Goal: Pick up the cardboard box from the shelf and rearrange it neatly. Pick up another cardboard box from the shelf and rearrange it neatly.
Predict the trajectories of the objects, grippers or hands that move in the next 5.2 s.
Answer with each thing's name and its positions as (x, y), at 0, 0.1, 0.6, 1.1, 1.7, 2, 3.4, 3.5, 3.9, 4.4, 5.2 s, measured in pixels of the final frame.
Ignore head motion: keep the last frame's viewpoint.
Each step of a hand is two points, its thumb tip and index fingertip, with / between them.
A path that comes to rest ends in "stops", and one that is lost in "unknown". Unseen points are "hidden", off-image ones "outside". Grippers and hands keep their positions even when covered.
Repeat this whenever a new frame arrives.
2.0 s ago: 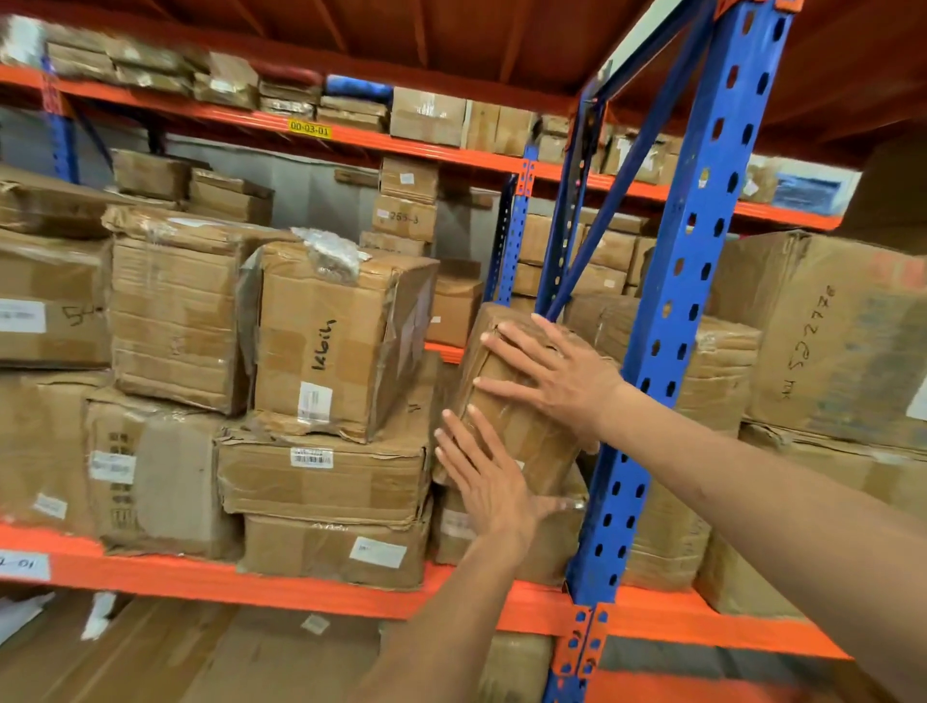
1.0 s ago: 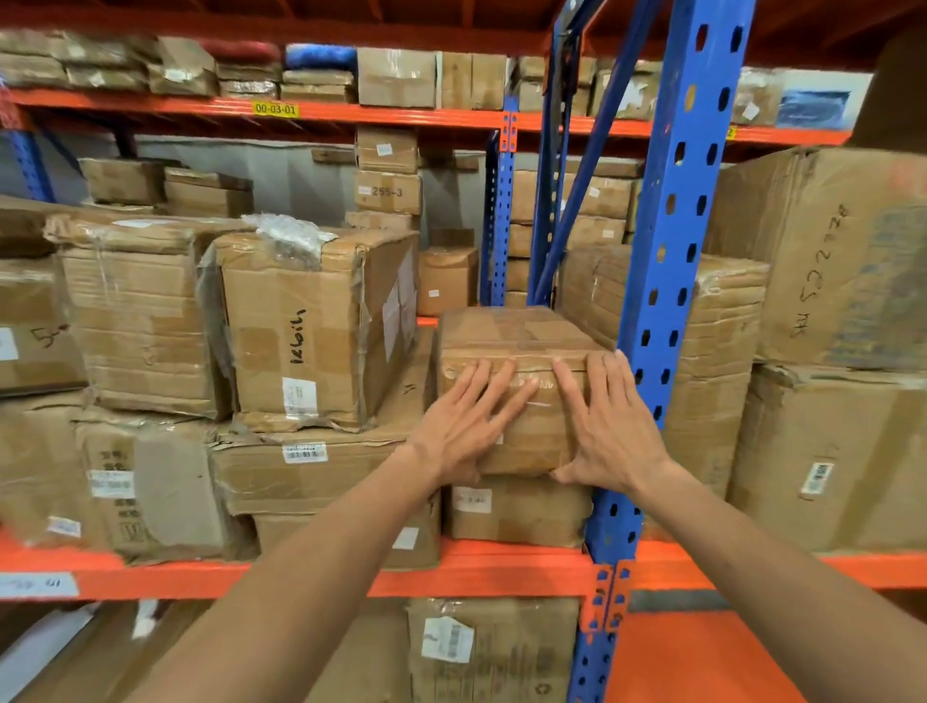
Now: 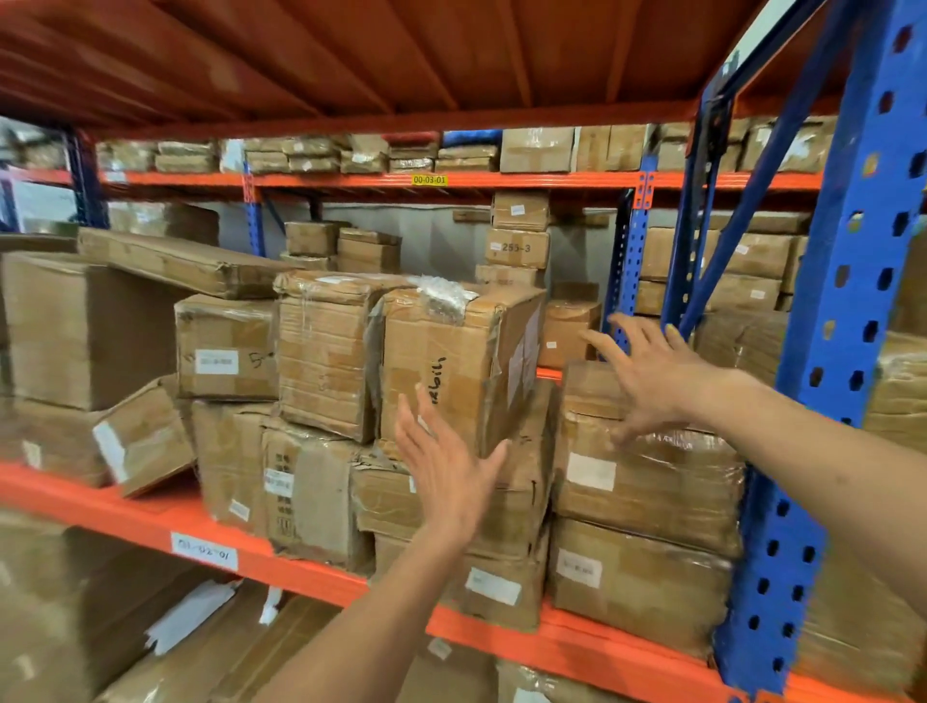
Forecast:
cardboard box marked 'lebih': (461, 365) (461, 365) (453, 369) (473, 350) (674, 365) (663, 361) stops
creased cardboard box with tape strips: (330, 351) (330, 351) (330, 351) (330, 351) (330, 351) (330, 351) (330, 351) (330, 351) (355, 352) (423, 358) (533, 403)
left hand: (510, 439)/(415, 387) (491, 426)/(381, 387) (496, 443)/(375, 392) (505, 428)/(401, 352) (599, 436)/(658, 310) (606, 429)/(662, 314) (383, 370)/(271, 326) (365, 377)/(250, 334) (372, 416)/(276, 345) (368, 429)/(352, 311) (420, 464)/(434, 355)
right hand: (600, 449)/(580, 323) (552, 423)/(497, 296) (478, 371)/(373, 355) (518, 359)/(404, 319) (696, 448)/(713, 300) (681, 437)/(704, 302) (443, 369)/(398, 263) (407, 373)/(338, 275) (370, 345)/(273, 311) (414, 388)/(359, 289) (483, 483)/(498, 365)

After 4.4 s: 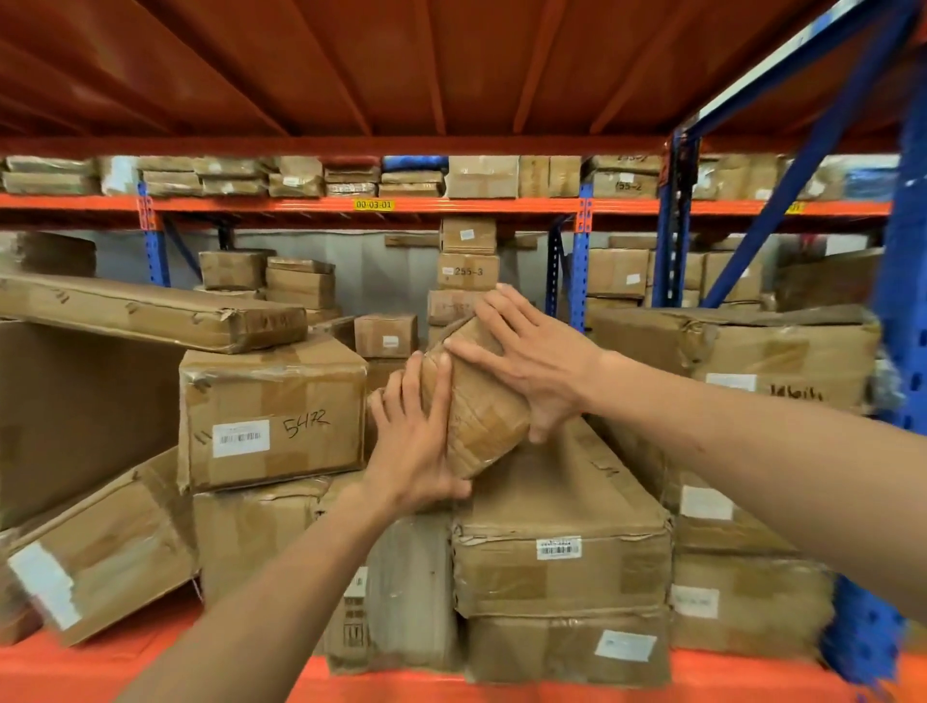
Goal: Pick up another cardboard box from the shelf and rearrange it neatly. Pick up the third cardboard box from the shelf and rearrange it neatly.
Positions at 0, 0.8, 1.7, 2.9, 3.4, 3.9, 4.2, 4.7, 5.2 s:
creased cardboard box with tape strips: (475, 399) (576, 433) (582, 454) stops
long flat cardboard box: (159, 312) (159, 312) (159, 312) (164, 310) (261, 312) (548, 332) (598, 362) (582, 357) (576, 355)
left hand: (475, 495)/(439, 356) (544, 525)/(553, 398) (465, 435)/(427, 354) (248, 326)/(189, 287) (242, 313)/(205, 287) (534, 338)/(487, 308) (611, 397)/(559, 345) (574, 374)/(538, 339) (557, 401)/(500, 332)
right hand: (533, 439)/(453, 330) (620, 534)/(620, 402) (528, 403)/(529, 326) (267, 280)/(289, 298) (289, 310)/(304, 290) (586, 325)/(592, 304) (658, 377)/(661, 338) (632, 365)/(646, 334) (623, 359)/(645, 322)

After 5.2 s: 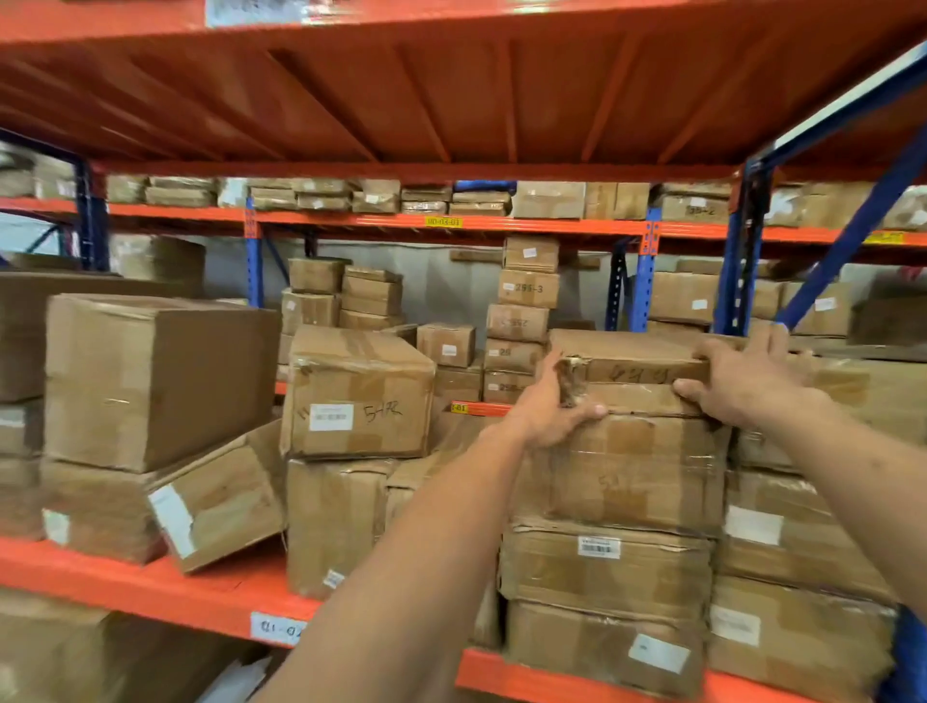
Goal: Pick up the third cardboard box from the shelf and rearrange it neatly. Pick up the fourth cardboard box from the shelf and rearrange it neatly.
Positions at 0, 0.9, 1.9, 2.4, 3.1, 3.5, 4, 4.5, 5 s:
long flat cardboard box: (630, 374) (590, 352) stops
cardboard box marked '5472': (359, 394) (363, 398) (484, 428) (496, 424) (523, 425) stops
cardboard box with red print and torn label: (220, 500) (220, 500) (220, 500) (220, 500) (220, 500) (225, 469) (239, 489) (247, 487) (227, 516)
left hand: (606, 411)/(559, 346) (330, 407)/(311, 341) (419, 444)/(410, 366) (414, 444)/(396, 363) (202, 560)/(150, 465) (235, 556)/(197, 454) (210, 545)/(238, 479) (226, 532)/(253, 469) (151, 424)/(109, 372)
right hand: (673, 379)/(698, 347) (364, 392)/(429, 352) (444, 419)/(506, 383) (444, 418)/(508, 385) (258, 513)/(242, 407) (244, 509)/(231, 429) (243, 532)/(270, 491) (264, 520)/(278, 468) (189, 410)/(215, 361)

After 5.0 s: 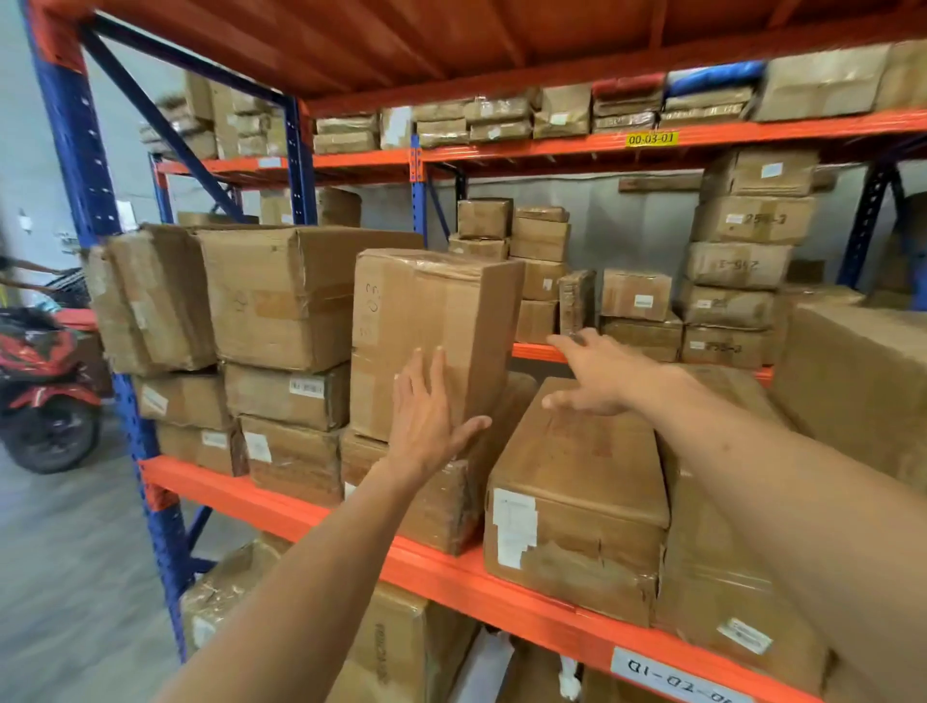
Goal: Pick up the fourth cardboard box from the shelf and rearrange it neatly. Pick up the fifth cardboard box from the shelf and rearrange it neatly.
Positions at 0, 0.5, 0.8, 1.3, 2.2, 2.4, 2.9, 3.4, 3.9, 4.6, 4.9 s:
cardboard box marked '3503': (432, 345) (431, 358) (441, 359) (510, 363) (536, 408) (540, 407) (523, 400) (293, 358) stops
cardboard box marked '4028': (287, 294) (287, 294) (287, 294) (287, 294) (287, 294) (287, 294) (287, 294) (287, 294) (271, 302) (363, 331) (381, 368)
left hand: (491, 414)/(434, 347) (427, 361)/(345, 298) (425, 362)/(356, 294) (514, 386)/(514, 286) (505, 377)/(510, 341) (514, 374)/(514, 338) (492, 397)/(475, 323) (287, 326)/(205, 294) (263, 345)/(218, 303) (338, 330)/(351, 266) (358, 378)/(384, 314)
right hand: (542, 401)/(548, 333) (420, 320)/(409, 240) (399, 318)/(386, 247) (532, 345)/(584, 268) (584, 399)/(642, 356) (596, 398)/(650, 354) (569, 372)/(623, 325) (317, 281)/(353, 211) (249, 294)/(267, 229) (350, 333)/(430, 305) (386, 350)/(442, 320)

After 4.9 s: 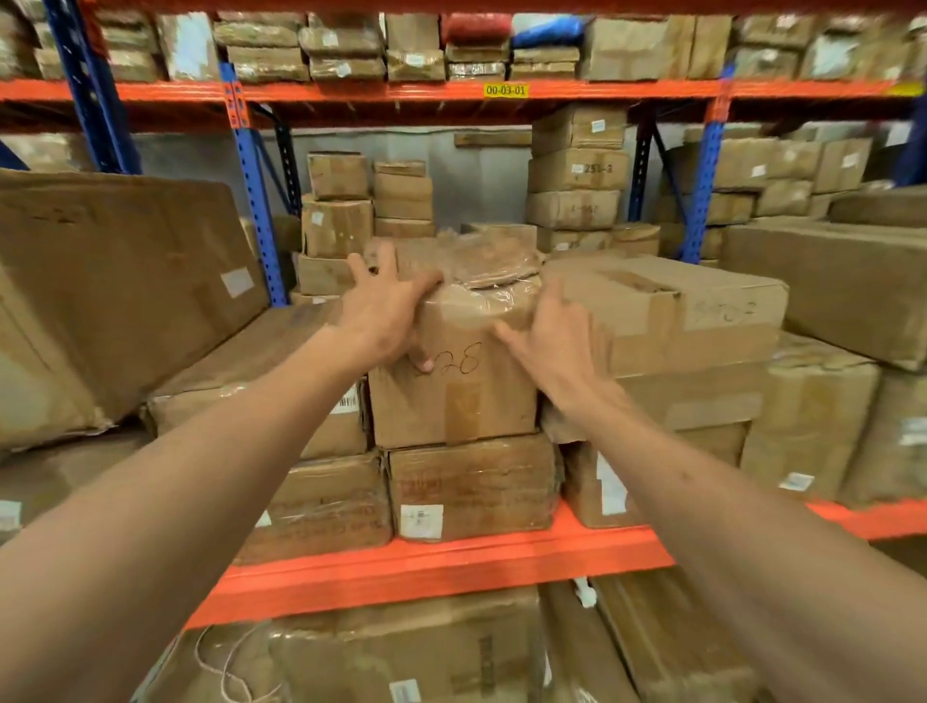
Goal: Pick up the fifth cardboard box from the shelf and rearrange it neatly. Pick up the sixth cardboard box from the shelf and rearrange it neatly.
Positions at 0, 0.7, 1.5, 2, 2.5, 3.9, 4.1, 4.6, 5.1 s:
narrow cardboard box with small barcode sticker: (116, 297) (116, 297) (116, 297) outside (27, 277) (217, 314) (185, 316) stops
left hand: (432, 368)/(436, 279) (435, 351)/(424, 287) (311, 331)/(162, 264) (108, 337)/outside (136, 364)/outside (196, 382)/(181, 273) (84, 346)/outside outside outside
right hand: (482, 322)/(542, 272) (474, 366)/(478, 275) (379, 295)/(391, 209) outside (51, 259)/outside (262, 343)/(285, 269) (192, 332)/(224, 230) outside (24, 364)/outside

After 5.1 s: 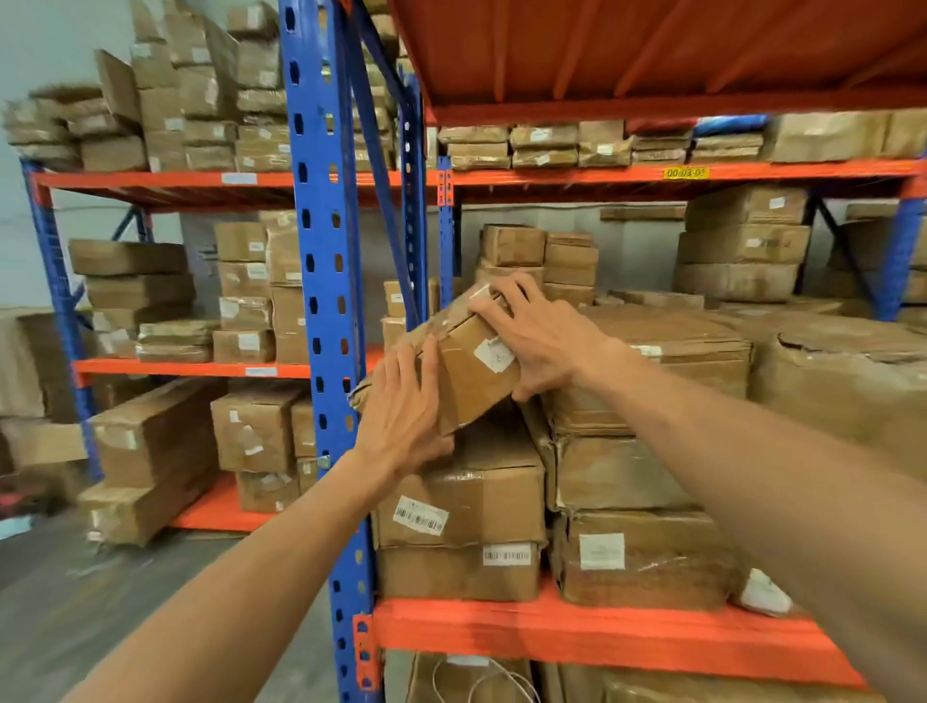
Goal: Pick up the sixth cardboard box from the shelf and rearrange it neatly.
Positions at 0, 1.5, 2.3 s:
worn cardboard box with torn white sticker: (452, 365) (445, 409) (451, 402)
left hand: (455, 442)/(428, 339) (422, 488)/(447, 387) (450, 416)/(433, 384)
right hand: (517, 399)/(476, 309) (494, 442)/(483, 373) (479, 439)/(491, 375)

